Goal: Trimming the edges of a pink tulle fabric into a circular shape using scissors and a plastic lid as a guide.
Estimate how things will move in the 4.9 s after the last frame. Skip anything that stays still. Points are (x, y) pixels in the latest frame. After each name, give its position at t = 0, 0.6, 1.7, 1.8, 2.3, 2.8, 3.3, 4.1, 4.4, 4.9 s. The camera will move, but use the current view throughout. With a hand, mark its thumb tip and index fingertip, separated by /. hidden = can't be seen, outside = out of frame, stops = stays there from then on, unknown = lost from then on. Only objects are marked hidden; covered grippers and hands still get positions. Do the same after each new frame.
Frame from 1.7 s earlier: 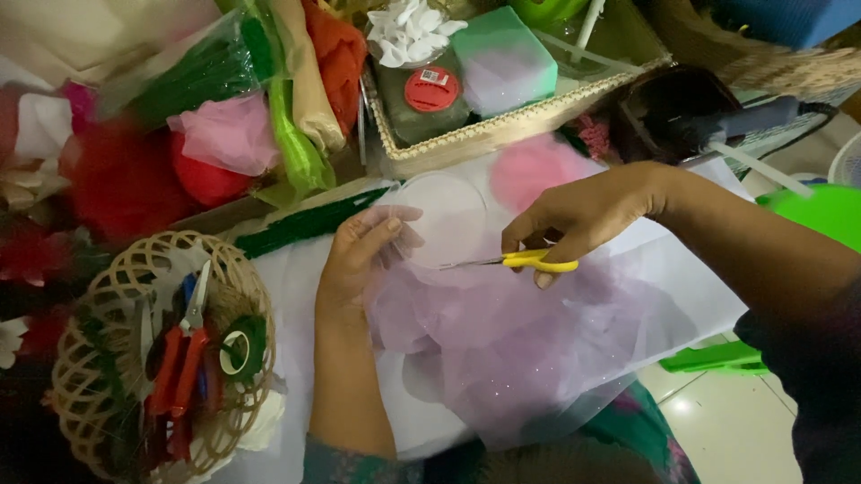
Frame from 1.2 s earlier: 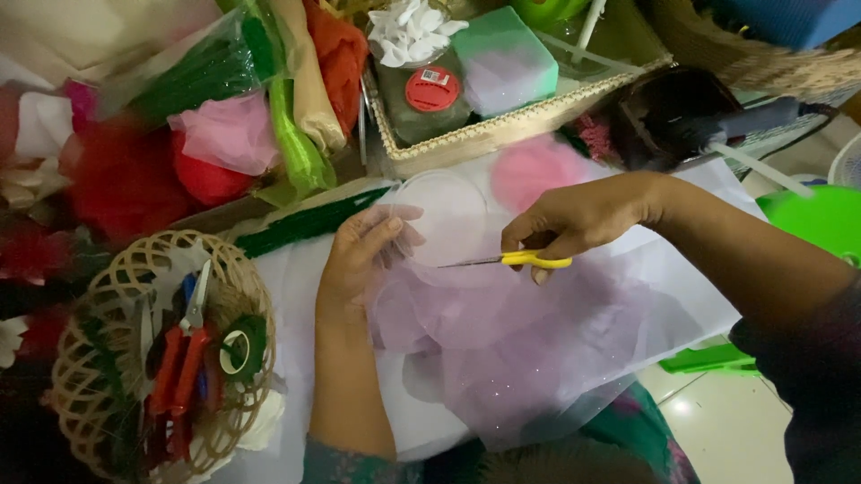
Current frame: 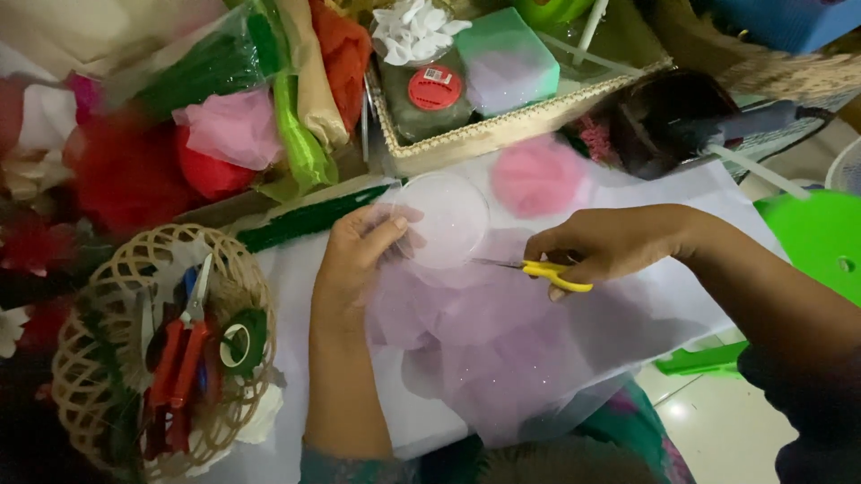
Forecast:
yellow-handled scissors: (531, 268) (563, 170) (564, 196) (571, 190) (569, 164) (603, 217) (618, 272) (580, 277) (575, 279) (561, 286)
clear round plastic lid: (443, 221) (449, 224) (517, 259) (517, 259) (521, 258) (495, 223) (507, 224) (508, 223) stops
lilac-pink tulle fabric: (487, 323) (498, 327) (536, 356) (535, 356) (536, 352) (518, 334) stops
left hand: (411, 218)/(415, 218) (415, 223)/(418, 219) (490, 264)/(486, 259) (492, 266)/(485, 260) (488, 262)/(482, 256) (461, 222)/(462, 228) (468, 228)/(484, 222) (468, 227)/(484, 222) (479, 224)/(478, 222) (480, 225)/(481, 222)
right hand: (548, 302)/(543, 290) (542, 207)/(540, 175) (537, 248)/(547, 189) (543, 240)/(550, 182) (539, 216)/(547, 168) (586, 257)/(585, 236) (650, 325)/(640, 297) (608, 327)/(610, 302) (598, 316)/(582, 299) (578, 332)/(551, 310)

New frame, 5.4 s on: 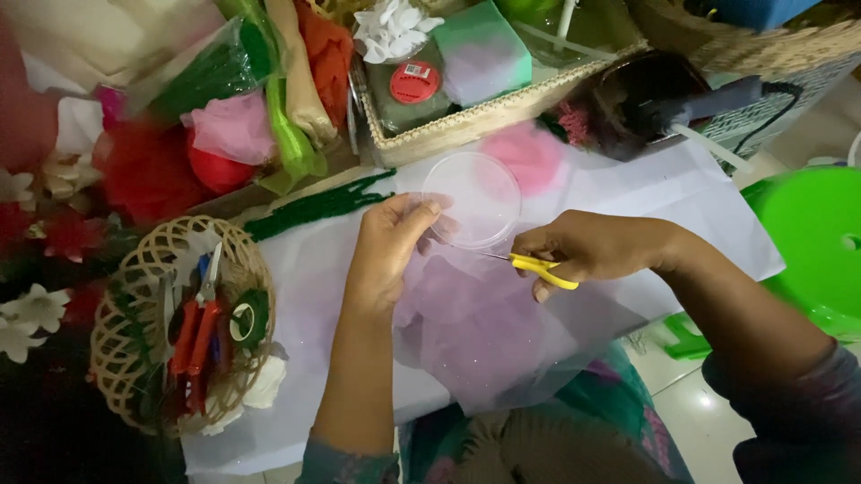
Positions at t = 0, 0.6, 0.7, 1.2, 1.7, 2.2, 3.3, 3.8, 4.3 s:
yellow-handled scissors: (518, 261) (524, 265) (537, 267) (546, 269) (518, 271) (510, 268) (512, 269) (507, 267) (558, 246)
clear round plastic lid: (471, 200) (472, 199) (468, 198) (457, 198) (467, 202) (469, 197) (475, 196) (473, 195) (454, 197)
left hand: (439, 205)/(444, 204) (443, 205)/(447, 203) (440, 205)/(442, 202) (430, 207)/(436, 204) (441, 213)/(446, 211) (444, 207)/(447, 206) (458, 204)/(456, 207) (456, 203)/(455, 205) (433, 211)/(435, 213)
right hand: (528, 301)/(518, 284) (535, 309)/(527, 290) (548, 312)/(540, 289) (560, 309)/(552, 297) (520, 314)/(523, 297) (515, 312)/(519, 295) (515, 309)/(510, 298) (508, 302)/(502, 294) (551, 285)/(546, 266)

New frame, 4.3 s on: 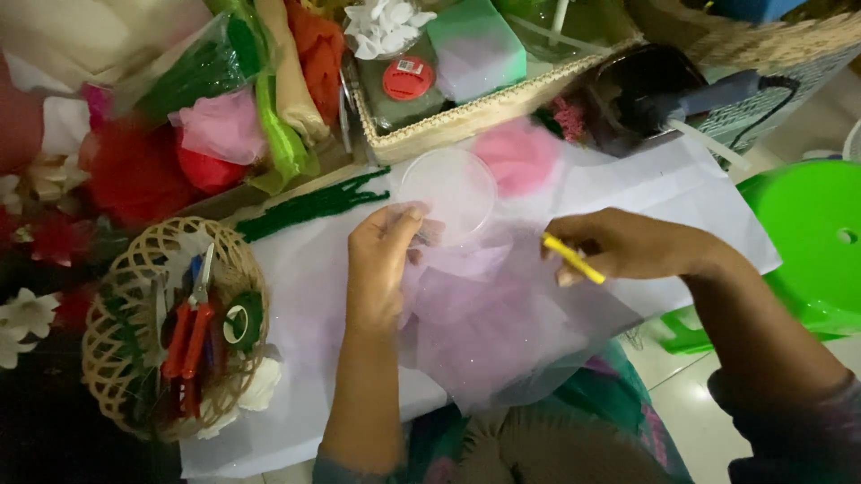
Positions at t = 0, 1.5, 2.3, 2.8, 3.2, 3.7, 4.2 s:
yellow-handled scissors: (554, 245) (538, 130) (527, 112) (531, 104) (559, 126) (572, 265) (499, 272)
clear round plastic lid: (448, 196) (486, 209) (475, 206) (478, 206) (459, 199) stops
lilac-pink tulle fabric: (475, 301) (484, 306) (473, 304) (476, 300) (467, 300) (460, 305) (459, 308)
left hand: (427, 210)/(430, 212) (428, 226)/(441, 220) (458, 168)/(456, 181) (466, 186)/(461, 194) (438, 174)/(447, 196) (437, 173)/(442, 195) (443, 182)/(443, 190)
right hand: (547, 284)/(542, 265) (500, 180)/(508, 135) (495, 174)/(494, 126) (498, 156)/(501, 120) (532, 176)/(527, 135) (585, 320)/(572, 288) (501, 327)/(500, 282)

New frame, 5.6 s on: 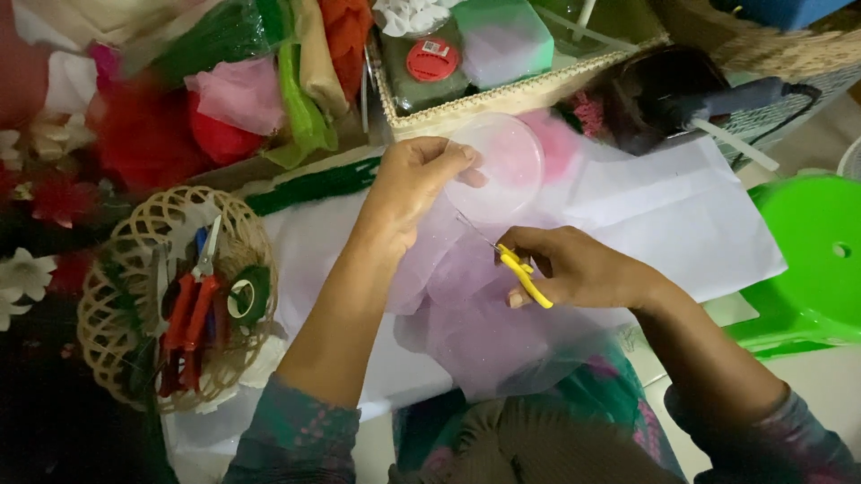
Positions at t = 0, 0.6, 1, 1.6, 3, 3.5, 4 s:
yellow-handled scissors: (507, 257) (495, 248) (489, 253) (480, 239) (518, 231) (522, 222) (519, 224)
clear round plastic lid: (490, 169) (487, 162) (485, 159) (485, 150) (465, 144) (469, 144) (474, 146)
left hand: (476, 152)/(477, 161) (474, 148)/(477, 157) (473, 146)/(474, 154) (479, 140)/(477, 148) (442, 154)/(445, 151) (448, 155)/(454, 153) (450, 158)/(455, 154)
right hand: (500, 305)/(498, 269) (482, 287)/(483, 263) (477, 293)/(487, 273) (468, 273)/(467, 253) (500, 252)/(490, 237) (501, 241)/(496, 230) (494, 250)/(498, 236)

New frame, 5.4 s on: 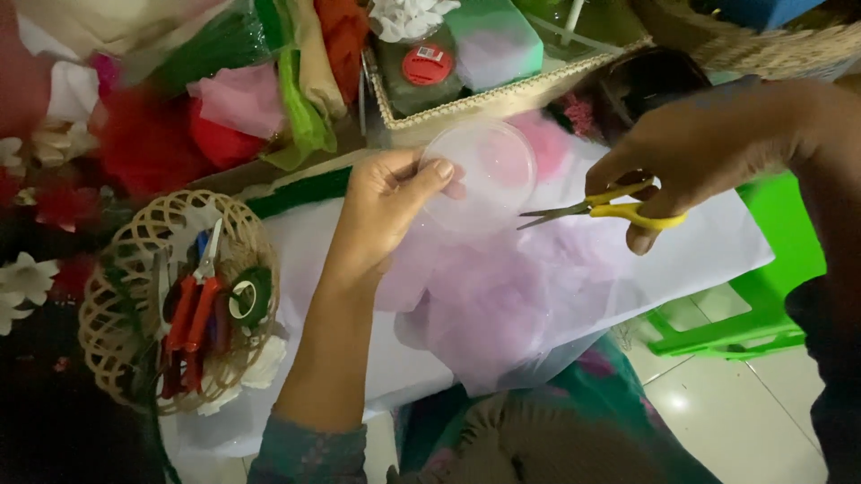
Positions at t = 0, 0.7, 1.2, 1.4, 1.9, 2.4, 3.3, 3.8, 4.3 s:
yellow-handled scissors: (596, 207) (567, 217) (568, 221) (566, 226) (559, 221) (571, 229) (571, 134) (579, 243) (573, 234)
clear round plastic lid: (478, 176) (483, 181) (483, 179) (485, 179) (489, 178) (472, 155) (479, 158) (487, 166) (497, 175)
left hand: (448, 165)/(459, 172) (455, 169)/(467, 181) (456, 167)/(468, 184) (459, 165)/(470, 185) (463, 165)/(474, 185) (445, 148)/(456, 166) (446, 155)/(451, 161) (458, 158)/(470, 164) (465, 167)/(475, 176)
right hand: (640, 261)/(628, 221) (608, 259)/(606, 227) (607, 255)/(608, 235) (604, 269)/(587, 243) (588, 226)/(582, 243) (596, 266)/(601, 249) (541, 178)/(542, 147) (611, 291)/(584, 260) (600, 291)/(602, 252)

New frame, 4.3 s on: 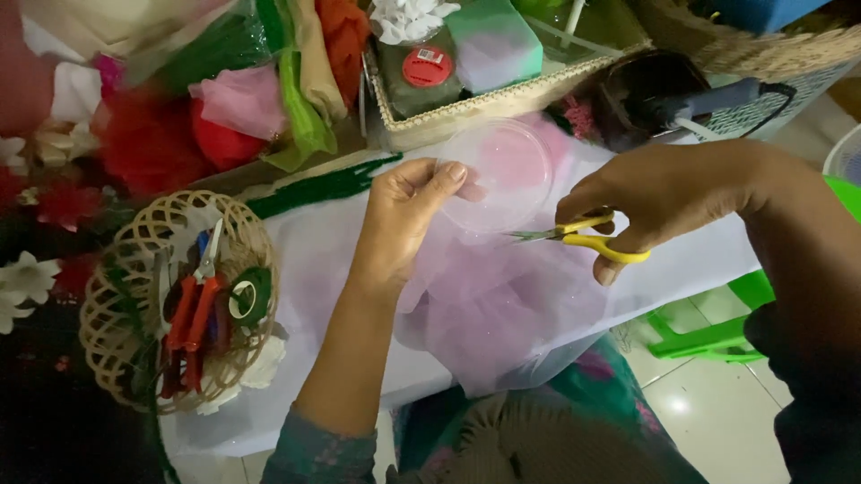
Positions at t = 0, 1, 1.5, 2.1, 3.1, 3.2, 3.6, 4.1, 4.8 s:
yellow-handled scissors: (570, 235) (558, 243) (592, 158) (563, 120) (556, 112) (556, 111) (552, 101) (606, 182) (531, 256)
clear round plastic lid: (495, 176) (494, 171) (474, 156) (494, 180) (509, 181) (511, 182) (506, 173) (494, 157) (498, 156)
left hand: (463, 168)/(473, 177) (464, 166)/(478, 172) (444, 159)/(453, 164) (465, 172)/(468, 178) (490, 167)/(491, 178) (483, 167)/(491, 179) (494, 167)/(493, 182) (492, 162)/(484, 165) (492, 162)/(487, 161)
right hand: (597, 292)/(599, 253) (581, 289)/(572, 269) (577, 204)/(569, 189) (521, 166)/(539, 120) (522, 154)/(535, 109) (524, 157)/(536, 109) (516, 147)/(531, 103) (568, 229)/(583, 190) (519, 303)/(529, 270)

